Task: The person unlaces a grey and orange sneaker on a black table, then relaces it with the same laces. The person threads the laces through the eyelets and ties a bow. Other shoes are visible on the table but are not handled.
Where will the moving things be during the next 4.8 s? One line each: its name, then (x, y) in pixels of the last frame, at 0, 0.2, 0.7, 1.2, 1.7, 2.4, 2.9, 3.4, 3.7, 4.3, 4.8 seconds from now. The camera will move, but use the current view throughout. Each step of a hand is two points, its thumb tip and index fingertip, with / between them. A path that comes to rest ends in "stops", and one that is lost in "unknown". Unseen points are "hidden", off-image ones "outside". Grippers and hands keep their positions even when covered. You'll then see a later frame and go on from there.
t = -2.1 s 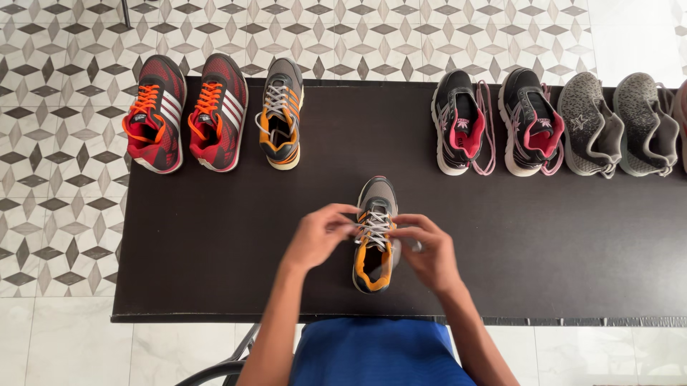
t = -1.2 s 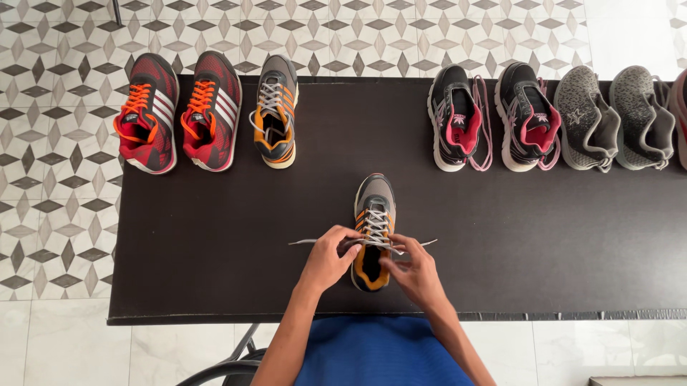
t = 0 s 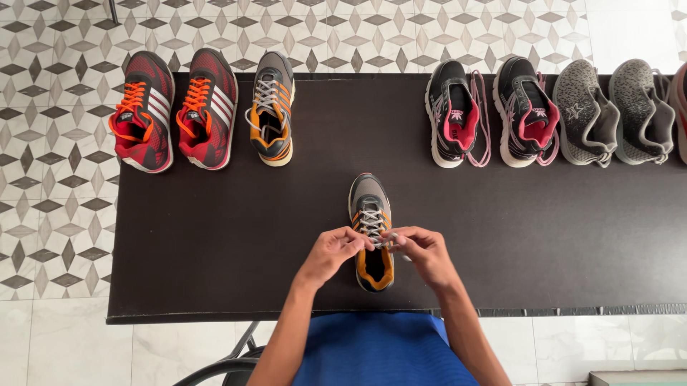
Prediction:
left hand: (361, 241)/(367, 244) (367, 243)/(372, 239) (372, 245)/(350, 244) (371, 241)/(357, 247) (369, 237)/(377, 224) (348, 240)/(348, 232) (340, 235)/(330, 232) (333, 237)/(317, 240) (325, 240)/(325, 228) (367, 269)/(349, 240) (325, 242)/(332, 238)
right hand: (398, 239)/(389, 239) (385, 242)/(377, 236) (380, 246)/(374, 238) (380, 248)/(375, 242) (373, 246)/(374, 239) (393, 245)/(393, 238) (402, 242)/(405, 228) (406, 242)/(413, 232) (408, 253)/(409, 225) (388, 275)/(393, 240) (388, 259)/(390, 258)

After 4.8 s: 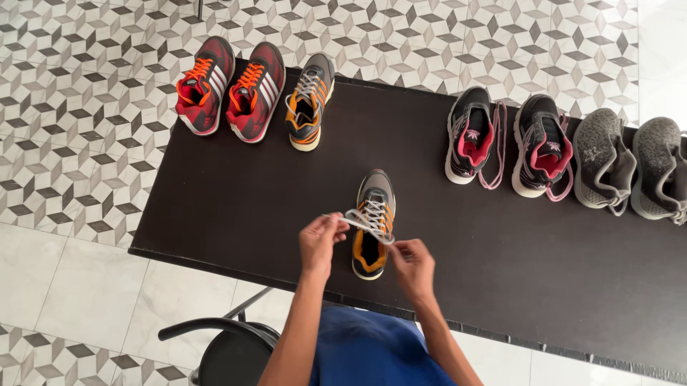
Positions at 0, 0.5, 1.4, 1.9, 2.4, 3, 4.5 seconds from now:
light grey shoelace: (371, 223) (376, 223) (376, 223) (379, 199) (381, 215) (380, 223) (378, 224)
left hand: (334, 216)/(342, 215) (317, 220)/(307, 206) (344, 226)/(343, 225) (300, 210)/(306, 207) (368, 241)/(368, 223) (369, 249)/(371, 235) (366, 250)/(364, 248)
right hand: (389, 247)/(391, 248) (445, 256)/(452, 243) (416, 241)/(417, 240) (529, 246)/(498, 232) (404, 246)/(406, 232) (383, 256)/(378, 243) (386, 255)/(383, 256)

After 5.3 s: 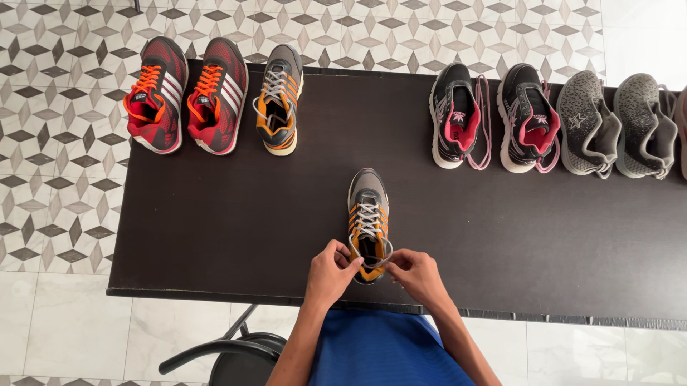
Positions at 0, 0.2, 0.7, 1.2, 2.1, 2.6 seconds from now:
light grey shoelace: (368, 229) (369, 228) (369, 227) (372, 226) (373, 228) (365, 212)
left hand: (361, 259)/(348, 257) (364, 256)/(350, 254) (364, 256)/(348, 253) (364, 258)/(350, 252) (372, 262)/(347, 245) (359, 264)/(339, 227)
right hand: (387, 263)/(385, 261) (378, 257)/(385, 258) (378, 263)/(388, 245) (373, 257)/(390, 245) (376, 262)/(396, 245) (361, 276)/(384, 234)

